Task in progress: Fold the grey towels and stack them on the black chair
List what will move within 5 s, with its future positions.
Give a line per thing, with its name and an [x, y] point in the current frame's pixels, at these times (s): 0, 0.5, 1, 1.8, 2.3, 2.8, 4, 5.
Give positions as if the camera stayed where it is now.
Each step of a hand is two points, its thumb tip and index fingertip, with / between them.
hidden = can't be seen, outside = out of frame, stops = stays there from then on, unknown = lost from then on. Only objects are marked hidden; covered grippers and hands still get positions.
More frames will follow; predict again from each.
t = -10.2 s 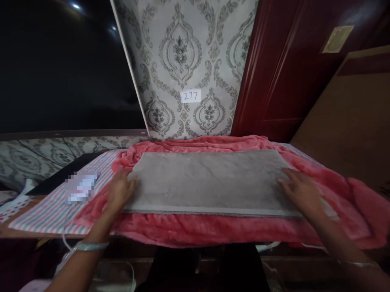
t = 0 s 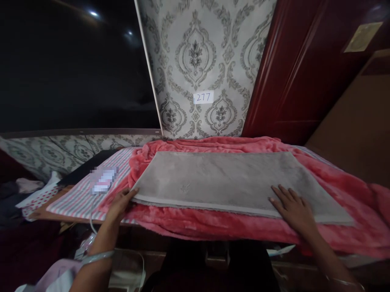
grey towel: [224, 182] [239, 180] [245, 179] [242, 176] [244, 181] [245, 180] [248, 180] [251, 182]
right hand: [271, 199]/[271, 188] [270, 198]/[270, 187] [266, 190]/[263, 182] unknown

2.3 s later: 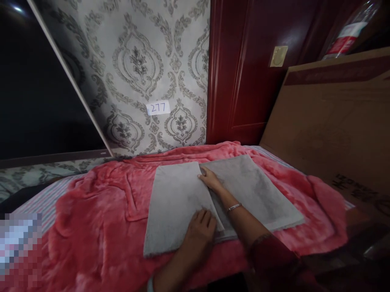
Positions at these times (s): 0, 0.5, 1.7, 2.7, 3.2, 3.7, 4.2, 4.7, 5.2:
left hand: [208, 227]/[215, 221] [213, 221]/[218, 218] [198, 206]/[201, 199] [192, 198]/[188, 183] [180, 205]/[180, 189] [187, 234]/[191, 212] [185, 244]/[198, 220] [187, 247]/[197, 221] [174, 259]/[183, 234]
right hand: [198, 176]/[197, 168] [200, 173]/[196, 164] [199, 166]/[200, 160] [195, 184]/[192, 174] [194, 205]/[192, 190] [197, 210]/[190, 198] [182, 183]/[180, 175] [187, 173]/[188, 166] [171, 190]/[168, 179]

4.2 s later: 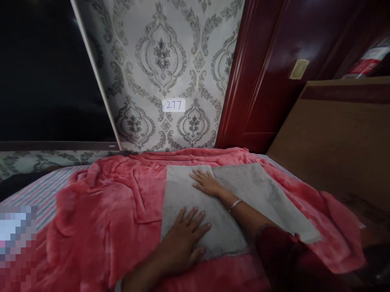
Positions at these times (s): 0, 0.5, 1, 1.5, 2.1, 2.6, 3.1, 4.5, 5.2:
grey towel: [225, 204] [224, 206] [224, 209] [217, 210] [221, 206] [225, 203] [227, 204] [222, 200] [200, 210]
left hand: [199, 253]/[213, 227] [200, 256]/[213, 228] [188, 269]/[199, 242] [187, 267]/[197, 253] [185, 286]/[197, 249] [187, 276]/[199, 250] [187, 276]/[197, 250] [170, 192]/[162, 182] [150, 177]/[154, 165]
right hand: [193, 186]/[190, 176] [197, 175]/[196, 168] [183, 192]/[178, 179] [173, 182]/[169, 174] [176, 176]/[174, 168] [205, 211]/[201, 195] [219, 214]/[216, 199] [204, 252]/[190, 222] [171, 245]/[159, 221]

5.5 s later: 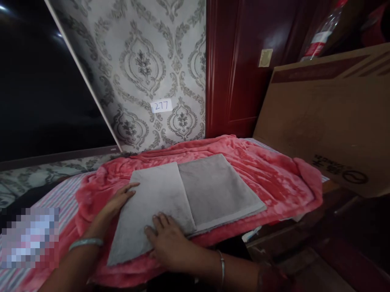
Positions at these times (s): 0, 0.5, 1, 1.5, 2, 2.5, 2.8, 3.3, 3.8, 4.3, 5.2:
right hand: [146, 253]/[146, 229] [191, 212]/[186, 202] [189, 216]/[183, 203] [191, 218]/[185, 217] [193, 219]/[187, 218] [192, 211]/[187, 210] [172, 232]/[166, 212] [163, 221]/[158, 204] [178, 197]/[176, 184] [170, 190]/[171, 178] [175, 166]/[177, 160]

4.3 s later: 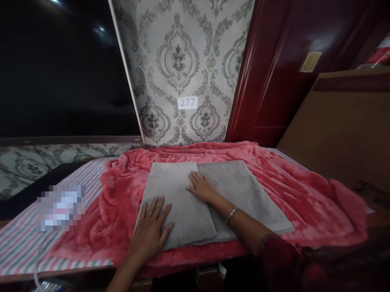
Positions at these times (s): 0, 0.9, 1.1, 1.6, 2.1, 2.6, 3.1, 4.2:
left hand: [169, 224]/[171, 206] [167, 217]/[169, 202] [169, 199]/[168, 184] [171, 198]/[169, 184] [173, 197]/[170, 183] [173, 196]/[170, 183] [176, 196]/[175, 184] [190, 211]/[191, 196]
right hand: [187, 187]/[188, 176] [193, 164]/[195, 159] [193, 164]/[194, 164] [196, 165]/[195, 163] [184, 193]/[184, 179] [200, 226]/[192, 208] [202, 227]/[195, 211] [272, 201]/[276, 207]

